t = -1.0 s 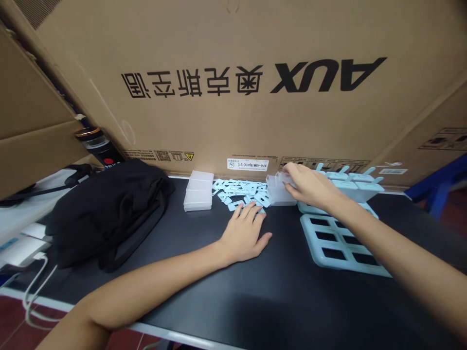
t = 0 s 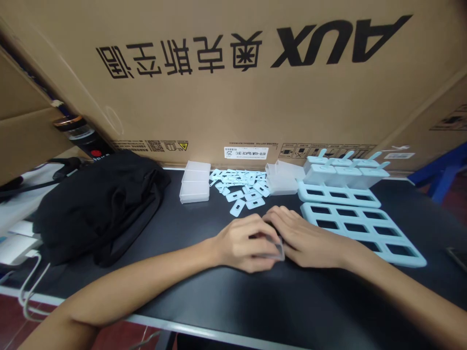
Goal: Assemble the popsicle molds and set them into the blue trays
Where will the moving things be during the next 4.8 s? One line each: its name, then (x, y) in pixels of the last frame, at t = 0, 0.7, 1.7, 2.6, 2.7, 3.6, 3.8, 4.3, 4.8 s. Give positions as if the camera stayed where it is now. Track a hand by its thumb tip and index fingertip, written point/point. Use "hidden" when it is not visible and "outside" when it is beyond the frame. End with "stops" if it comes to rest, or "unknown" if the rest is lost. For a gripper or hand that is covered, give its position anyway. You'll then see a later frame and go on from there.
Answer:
translucent popsicle mold cup: (271, 249) (268, 249) (256, 240) hidden hidden hidden hidden (264, 224) (259, 226)
blue slotted mold lid: hidden (262, 213) (263, 237) (269, 229) (269, 228) (268, 222) (271, 223) (269, 219) (266, 220)
blue popsicle stick: hidden hidden hidden hidden hidden (262, 177) (286, 188) (300, 207) (295, 219)
left hand: (276, 259)/(275, 256) (277, 263)/(279, 259) (266, 263)/(279, 238) (271, 244)/(277, 243) (272, 245)/(276, 243) (268, 235)/(271, 237) (264, 227)/(270, 233) (263, 218)/(269, 222) (276, 240)/(271, 214)
right hand: (282, 239)/(266, 230) (271, 216)/(273, 219) (266, 233)/(256, 230) (249, 189)/(248, 190) (246, 187)/(246, 185) (272, 196)/(267, 190) (288, 203)/(293, 205) (296, 216)/(298, 210) (288, 223)/(287, 222)

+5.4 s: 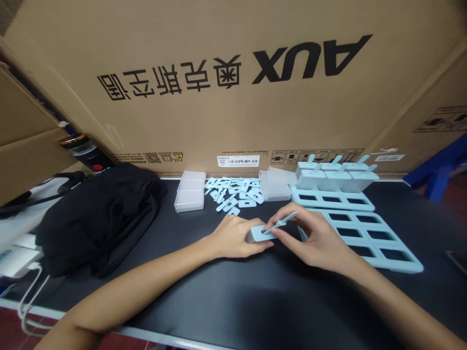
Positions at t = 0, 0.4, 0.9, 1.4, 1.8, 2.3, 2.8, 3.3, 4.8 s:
translucent popsicle mold cup: (252, 236) (272, 236) (359, 185) (371, 185) (357, 187) (313, 188) (310, 189) (304, 192) (304, 192)
blue slotted mold lid: (262, 232) (284, 232) (370, 178) (389, 175) (376, 180) (319, 182) (316, 183) hidden (314, 184)
blue popsicle stick: (282, 222) (294, 227) (376, 173) (395, 167) (387, 174) (325, 176) (324, 178) hidden (318, 178)
blue slotted mold lid: (233, 212) (233, 212) (233, 212) (233, 212) (233, 212) (233, 212) (233, 212) (236, 212) (252, 218)
left hand: (271, 246)/(265, 233) (290, 249)/(285, 227) (272, 257)/(279, 239) (272, 255)/(278, 239) (272, 255)/(278, 239) (271, 256)/(278, 239) (272, 255)/(278, 240) (234, 223)/(231, 219) (251, 232)/(258, 204)
right hand: (275, 229)/(276, 225) (289, 244)/(276, 228) (364, 182)/(361, 175) (378, 180)/(384, 170) (369, 185)/(373, 175) (318, 187)/(321, 181) (319, 184)/(325, 185) (306, 188)/(308, 183) (261, 234)/(259, 212)

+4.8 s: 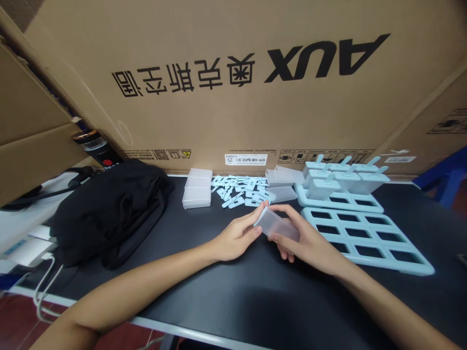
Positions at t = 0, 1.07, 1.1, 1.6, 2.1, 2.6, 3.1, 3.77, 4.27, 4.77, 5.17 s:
translucent popsicle mold cup: (276, 227) (259, 234) (257, 233) (250, 236) (245, 240) (245, 236) (245, 231) (244, 230) (278, 229) (355, 190) (353, 188)
blue slotted mold lid: (260, 216) (254, 229) (254, 230) (252, 229) (248, 235) (246, 230) (247, 225) (248, 224) (291, 221) (371, 183) (367, 179)
blue popsicle stick: hidden hidden hidden hidden hidden (232, 200) (263, 197) (258, 219) (297, 214) (378, 177) (375, 174)
left hand: (262, 229)/(268, 202) (262, 237)/(265, 223) (261, 237)/(265, 223) (265, 241)/(267, 227) (259, 258)/(261, 238) (256, 239)/(260, 238) (261, 240)/(257, 232) (260, 240)/(263, 226) (264, 258)/(278, 220) (265, 255)/(278, 249) (266, 254)/(278, 250)
right hand: (271, 232)/(269, 210) (270, 218)/(263, 230) (269, 212)/(265, 224) (269, 199)/(264, 198) (244, 203)/(243, 200) (242, 201)/(244, 203) (257, 210)/(261, 195) (252, 231)/(249, 221) (300, 230)/(288, 213) (379, 194)/(382, 178) (376, 190)/(381, 181)

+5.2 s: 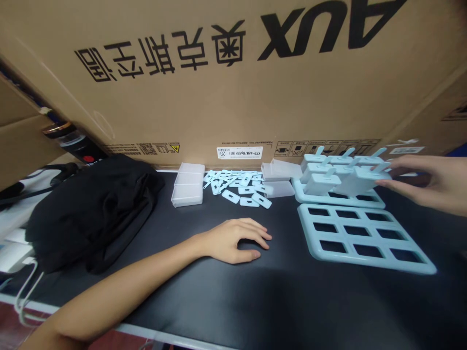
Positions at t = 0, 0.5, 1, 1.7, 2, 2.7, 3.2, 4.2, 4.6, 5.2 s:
translucent popsicle mold cup: (355, 183) (347, 188) stops
blue slotted mold lid: (372, 173) (354, 180) stops
blue popsicle stick: (382, 167) (364, 173) stops
translucent popsicle mold cup: (276, 170) (276, 170) (276, 170) (282, 171) (279, 173) (240, 216) (232, 237) (235, 238) (231, 238) (237, 243)
blue slotted mold lid: (262, 200) (262, 200) (262, 200) (262, 200) (262, 200) (262, 200) (255, 209) (241, 237) (238, 237) (243, 243)
left hand: (259, 256)/(272, 252) (258, 255)/(270, 253) (259, 246)/(270, 246) (269, 180)/(267, 172) (268, 181)/(264, 174) (236, 230)/(238, 212) (238, 258)/(250, 227) (248, 268)/(250, 220) (247, 253)/(249, 229) (250, 270)/(250, 245)
right hand: (382, 187)/(386, 175) (365, 183)/(364, 180) (355, 183)/(366, 182) (304, 212)/(303, 209) (302, 216)/(301, 214) (280, 199)/(278, 198) (258, 209)/(262, 209) (238, 231)/(251, 239) (253, 206)/(260, 226) (241, 173)/(238, 172)

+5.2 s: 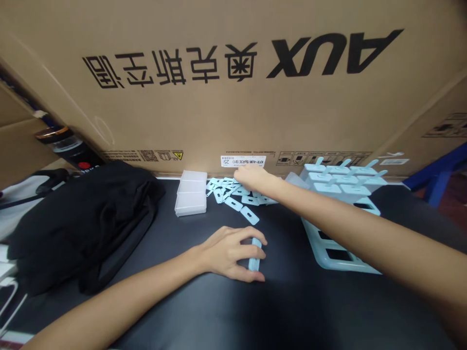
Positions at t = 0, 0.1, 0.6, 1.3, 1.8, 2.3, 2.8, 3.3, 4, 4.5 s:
translucent popsicle mold cup: (247, 255) (249, 253) (250, 252) (253, 252) (242, 247) (252, 253) (248, 248) (252, 259) (254, 265) (252, 259)
blue slotted mold lid: (255, 255) (257, 253) (257, 254) (262, 258) (254, 244) (262, 235) (259, 229) (265, 243) (265, 255) (265, 258)
blue popsicle stick: hidden hidden hidden (240, 173) (270, 187) (301, 239) (296, 243) stops
left hand: (264, 283)/(260, 257) (264, 283)/(261, 259) (264, 285)/(262, 263) (264, 284)/(269, 270) (263, 267)/(260, 257) (258, 230)/(261, 233) (252, 218)/(256, 228) (269, 250)/(262, 242) (272, 256)/(258, 253) (273, 282)/(260, 245)
right hand: (245, 181)/(241, 181) (246, 180)/(240, 180) (248, 183)/(243, 184) (245, 175)/(246, 175) (273, 188)/(278, 196) (302, 236)/(307, 237) (294, 240)/(299, 241) (292, 239)/(296, 242) (292, 244)/(292, 246) (303, 244)/(304, 248)

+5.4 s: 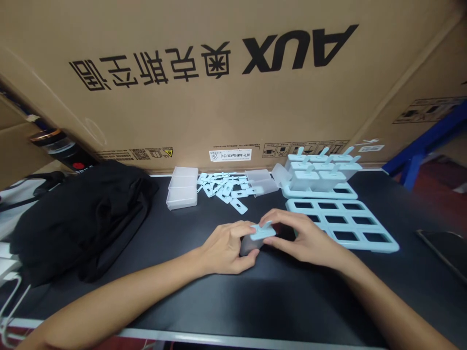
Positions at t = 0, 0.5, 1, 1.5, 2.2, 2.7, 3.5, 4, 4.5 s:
translucent popsicle mold cup: (251, 243) (355, 184) (349, 184) stops
blue slotted mold lid: (262, 231) (370, 176) (358, 175) stops
blue popsicle stick: (267, 225) (378, 171) (368, 169) (367, 168) (350, 166) stops
translucent popsicle mold cup: (265, 187) (265, 187) (265, 187) (265, 187) (259, 193) (269, 211) (247, 240) (251, 228) (249, 225)
blue slotted mold lid: (239, 206) (239, 206) (239, 206) (239, 206) hidden hidden (241, 209) (242, 211) (254, 211)
left hand: (254, 253)/(256, 233) (254, 239)/(257, 229) (253, 238)/(255, 232) (252, 240)/(254, 233) (243, 229)/(242, 217) (243, 228)/(244, 211) (251, 252)/(250, 226) (242, 236)/(244, 229) (239, 237)/(251, 216)
right hand: (267, 240)/(262, 232) (373, 187)/(380, 175) (367, 174)/(368, 175) (370, 172)/(377, 170) (265, 201)/(263, 187) (276, 215)/(270, 205) (257, 250)/(249, 236) (256, 222)/(251, 220) (268, 215)/(258, 211)

